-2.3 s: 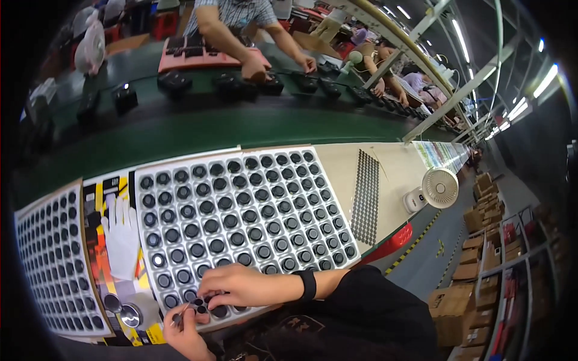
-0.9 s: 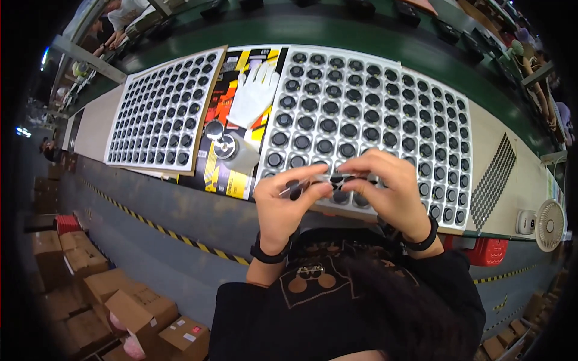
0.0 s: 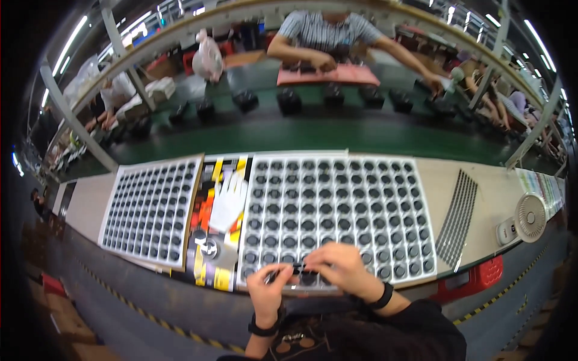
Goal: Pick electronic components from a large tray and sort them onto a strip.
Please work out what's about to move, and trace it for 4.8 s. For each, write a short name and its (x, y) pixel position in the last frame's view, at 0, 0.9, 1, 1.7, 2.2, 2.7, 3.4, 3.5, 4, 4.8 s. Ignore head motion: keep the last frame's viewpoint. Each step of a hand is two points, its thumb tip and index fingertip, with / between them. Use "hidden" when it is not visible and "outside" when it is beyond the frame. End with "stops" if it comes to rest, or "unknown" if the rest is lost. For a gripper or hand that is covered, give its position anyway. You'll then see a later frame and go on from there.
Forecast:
clear strip with black adhesive dots: (299, 269) (304, 268) (305, 272) (300, 275) (311, 286) (305, 281) (302, 278) stops
left hand: (289, 270)/(288, 269) (296, 268)/(296, 267) (295, 268)/(297, 268) (275, 263)/(280, 265) (287, 275)/(291, 274) (281, 270)/(285, 270) stops
right hand: (309, 268)/(311, 264) (307, 265)/(304, 253) (308, 267)/(304, 260) (435, 239)/(438, 135) unknown

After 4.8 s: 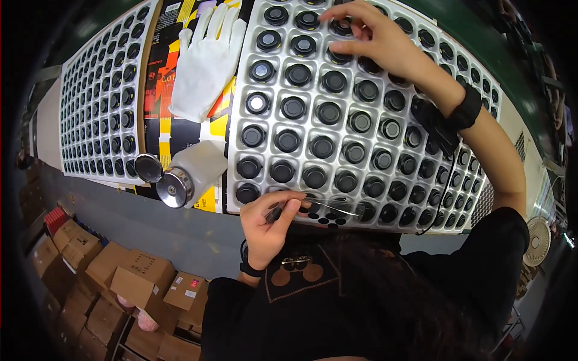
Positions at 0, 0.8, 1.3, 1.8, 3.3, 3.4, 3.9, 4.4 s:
clear strip with black adhesive dots: (329, 210) (325, 210) (325, 210) (317, 210) (319, 230) (318, 238) (323, 234) (319, 255)
left hand: (298, 201)/(301, 193) (299, 199)/(302, 193) (297, 199)/(302, 193) (294, 192)/(291, 173) (263, 195)/(276, 185) (265, 200)/(277, 187) (273, 210)/(283, 206) (277, 200)/(299, 208)
right hand: (332, 40)/(327, 23) (308, 41)/(311, 39) (303, 38)/(295, 15) (285, 198)/(266, 181) (294, 204)/(294, 193) (291, 212)/(290, 192) (301, 211)/(289, 201) (307, 223)/(296, 221)

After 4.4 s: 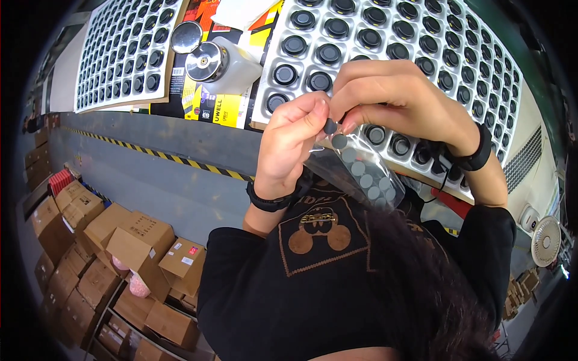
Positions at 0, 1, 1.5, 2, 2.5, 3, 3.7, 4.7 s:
clear strip with black adhesive dots: (356, 166) (369, 176) (349, 122) (380, 127) (377, 132) (382, 149) (392, 196) (356, 227)
small black adhesive dot: (330, 127) (344, 134) (388, 54) (368, 76) (374, 85) (378, 114) (415, 192) (341, 210)
left hand: (316, 95)/(337, 112) (338, 109)/(355, 121) (283, 82)/(292, 82) (351, 123)/(349, 118) (359, 117)/(361, 111) (372, 146)/(368, 147) (377, 188)/(374, 186) (359, 206)/(362, 202)
right hand: (347, 123)/(337, 110) (362, 128)/(362, 114) (393, 148)/(393, 67) (397, 141)/(378, 81) (397, 127)/(381, 93) (402, 144)/(384, 115) (414, 186)/(413, 190) (365, 221)/(345, 224)

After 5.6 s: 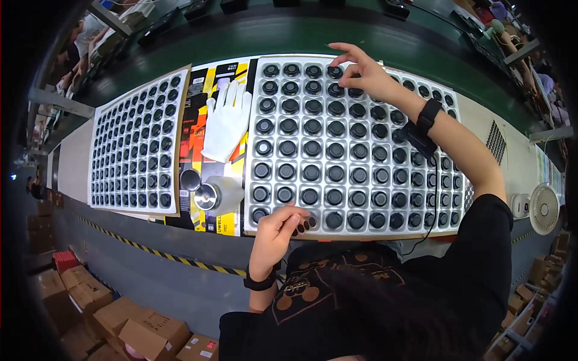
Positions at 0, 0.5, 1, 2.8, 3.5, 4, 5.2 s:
clear strip with black adhesive dots: (307, 223) (308, 225) (310, 228) hidden (317, 221) (322, 215) (323, 212)
right hand: (341, 83)/(328, 48) (341, 87)/(333, 52) (341, 90)/(337, 45) (315, 88)/(306, 64) (301, 83)/(299, 79) (269, 145)/(263, 141) (268, 137)/(260, 126)

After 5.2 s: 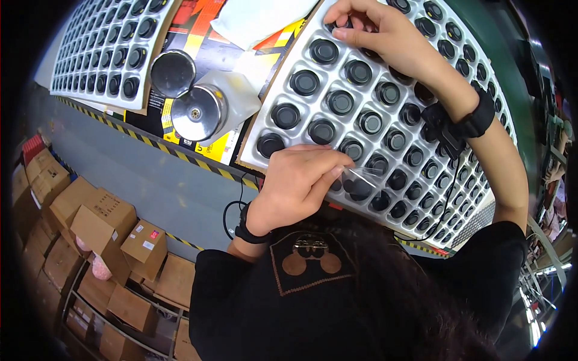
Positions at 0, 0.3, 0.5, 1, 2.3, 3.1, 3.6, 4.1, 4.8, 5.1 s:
right hand: (333, 41)/(328, 22) (334, 57)/(322, 44) (336, 58)/(323, 47) (332, 58)/(322, 48) (327, 48)/(328, 46) (343, 52)/(342, 45) (357, 67)/(355, 64) (342, 59)/(337, 59) (339, 41)/(336, 45) (338, 44)/(336, 46)

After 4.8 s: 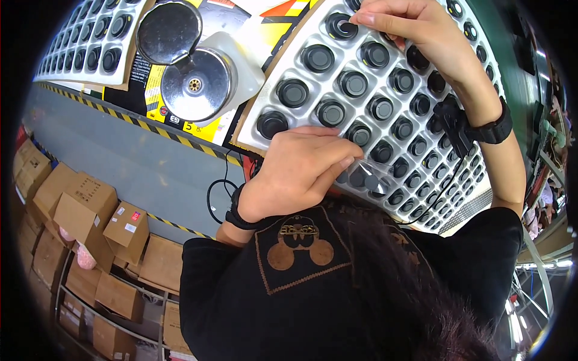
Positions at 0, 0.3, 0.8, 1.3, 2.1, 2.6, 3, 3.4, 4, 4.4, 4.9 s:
right hand: (363, 21)/(357, 24) (361, 24)/(357, 25) (354, 28)/(353, 26) (352, 27)/(348, 7) (354, 35)/(353, 21) (344, 31)/(354, 26) (346, 28)/(353, 20) (351, 27)/(355, 25) (350, 28)/(358, 28) (343, 20)/(356, 12) (341, 23)/(356, 7)

